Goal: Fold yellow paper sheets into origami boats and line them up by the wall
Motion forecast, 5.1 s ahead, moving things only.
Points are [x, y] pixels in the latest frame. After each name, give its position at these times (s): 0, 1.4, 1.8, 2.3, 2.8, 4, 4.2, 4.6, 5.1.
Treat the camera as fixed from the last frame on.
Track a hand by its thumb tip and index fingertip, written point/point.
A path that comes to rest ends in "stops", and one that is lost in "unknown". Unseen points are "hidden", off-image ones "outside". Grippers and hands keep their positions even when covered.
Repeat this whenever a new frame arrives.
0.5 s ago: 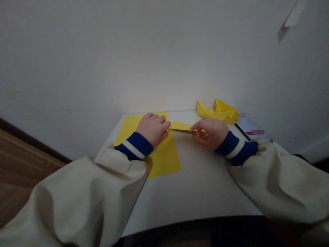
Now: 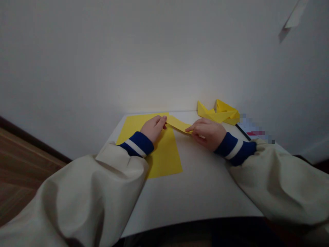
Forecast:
folded yellow paper: [178, 125] [187, 136] [187, 135] [181, 131] [181, 133] [187, 142] stops
left hand: [166, 117]/[165, 126] [180, 145]/[181, 135] [179, 138]/[179, 139] [171, 128]/[170, 116] [169, 131]/[177, 126] [183, 153]/[184, 140] [183, 154]/[183, 135] [183, 155]/[183, 135] [184, 156]/[184, 137]
right hand: [195, 134]/[188, 134] [198, 131]/[191, 133] [197, 134]/[189, 133] [193, 143]/[185, 144] [196, 148]/[188, 151] [191, 141]/[198, 141] [191, 141]/[199, 141] [191, 139]/[196, 139] [191, 139]/[196, 138]

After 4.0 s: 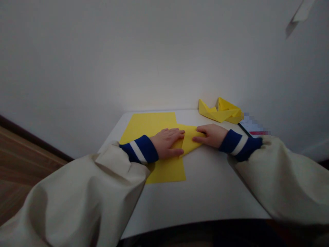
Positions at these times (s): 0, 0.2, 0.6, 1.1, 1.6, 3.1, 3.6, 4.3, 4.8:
left hand: [184, 151]/[184, 138] [183, 152]/[183, 133] [184, 153]/[183, 132] [184, 154]/[184, 135] [184, 154]/[185, 133] [182, 155]/[184, 131] [178, 157]/[182, 134] [177, 159]/[182, 134] [182, 152]/[184, 130]
right hand: [192, 139]/[199, 139] [192, 139]/[200, 138] [191, 137]/[197, 137] [191, 137]/[197, 135] [191, 136]/[196, 134] [191, 151]/[187, 154] [203, 143]/[202, 146] [204, 138]/[206, 138] [190, 140]/[191, 141]

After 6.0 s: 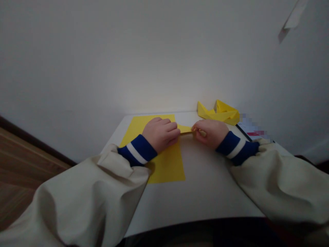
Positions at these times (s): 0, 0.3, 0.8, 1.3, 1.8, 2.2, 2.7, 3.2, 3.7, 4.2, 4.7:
folded yellow paper: [185, 131] [184, 129] [183, 130] [183, 127] [180, 124] [181, 126] [178, 101] [175, 127] [182, 138] [183, 142] [184, 141]
left hand: [178, 134]/[173, 135] [172, 131]/[167, 133] [168, 132]/[168, 134] [176, 134]/[174, 135] [165, 132]/[164, 131] [173, 132]/[168, 133] [168, 114]/[169, 115] [160, 119]/[149, 104] [176, 143]/[175, 127] [180, 154]/[177, 131] [181, 153]/[178, 131]
right hand: [197, 132]/[195, 132] [202, 129]/[200, 128] [196, 132]/[195, 130] [190, 135]/[186, 134] [198, 128]/[194, 126] [196, 128]/[194, 125] [196, 124]/[205, 103] [193, 132]/[191, 123] [195, 139]/[191, 128] [196, 140]/[196, 118] unknown

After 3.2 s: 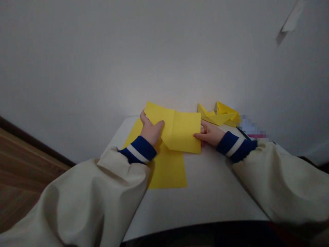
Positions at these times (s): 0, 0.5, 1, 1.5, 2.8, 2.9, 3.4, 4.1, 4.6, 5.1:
folded yellow paper: [175, 129] [183, 140] [184, 144] [185, 143] [184, 145] [184, 144] [184, 143] [185, 143] [185, 143] [181, 142]
left hand: [161, 121]/[149, 106] [176, 144]/[176, 129] [180, 156]/[178, 133] [181, 155]/[178, 133] [182, 164]/[181, 134] [183, 164]/[181, 133] [184, 162]/[180, 130] [185, 162]/[182, 135] [186, 159]/[183, 135] [184, 158]/[182, 133]
right hand: [193, 134]/[191, 125] [195, 141]/[191, 129] [196, 141]/[197, 119] unknown

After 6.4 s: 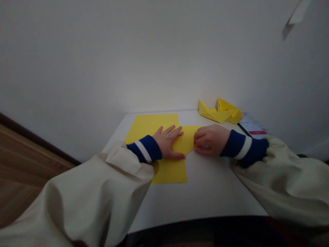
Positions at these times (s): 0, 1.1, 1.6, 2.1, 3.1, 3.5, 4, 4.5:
folded yellow paper: [185, 140] [186, 139] [189, 129] [188, 126] [188, 129] [188, 128] [186, 128] [185, 128]
left hand: [185, 158]/[182, 133] [187, 156]/[184, 132] [189, 137]/[183, 137] [189, 136]/[183, 137] [174, 129]/[173, 131] [172, 128]/[171, 130] [180, 135]/[178, 136] [171, 137]/[171, 138]
right hand: [196, 148]/[198, 150] [194, 146]/[196, 146] [197, 135]/[198, 136] [193, 136]/[191, 136] [206, 129]/[203, 128] [206, 129]/[204, 126] [198, 136]/[192, 134] [201, 135]/[193, 133]

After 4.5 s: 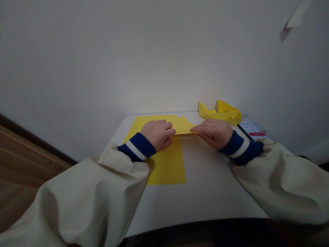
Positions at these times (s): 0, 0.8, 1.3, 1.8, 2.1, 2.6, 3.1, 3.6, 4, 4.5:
folded yellow paper: [182, 127] [182, 128] [185, 136] [180, 141] [186, 139] [185, 140] [185, 141] [187, 140] [185, 140] [185, 143]
left hand: [168, 137]/[168, 137] [173, 140]/[170, 134] [169, 133]/[177, 133] [171, 134]/[177, 131] [183, 159]/[184, 141] [178, 154]/[183, 144] [176, 151]/[183, 145] [179, 148]/[182, 143] [178, 142]/[172, 145] [177, 145]/[173, 140]
right hand: [199, 134]/[191, 132] [198, 137]/[190, 134] [198, 139]/[189, 131] [195, 142]/[195, 142] [194, 144]/[197, 142] [196, 153]/[194, 147] [197, 149]/[195, 149] [198, 143]/[198, 145] [196, 139]/[197, 140] [198, 140]/[202, 141]

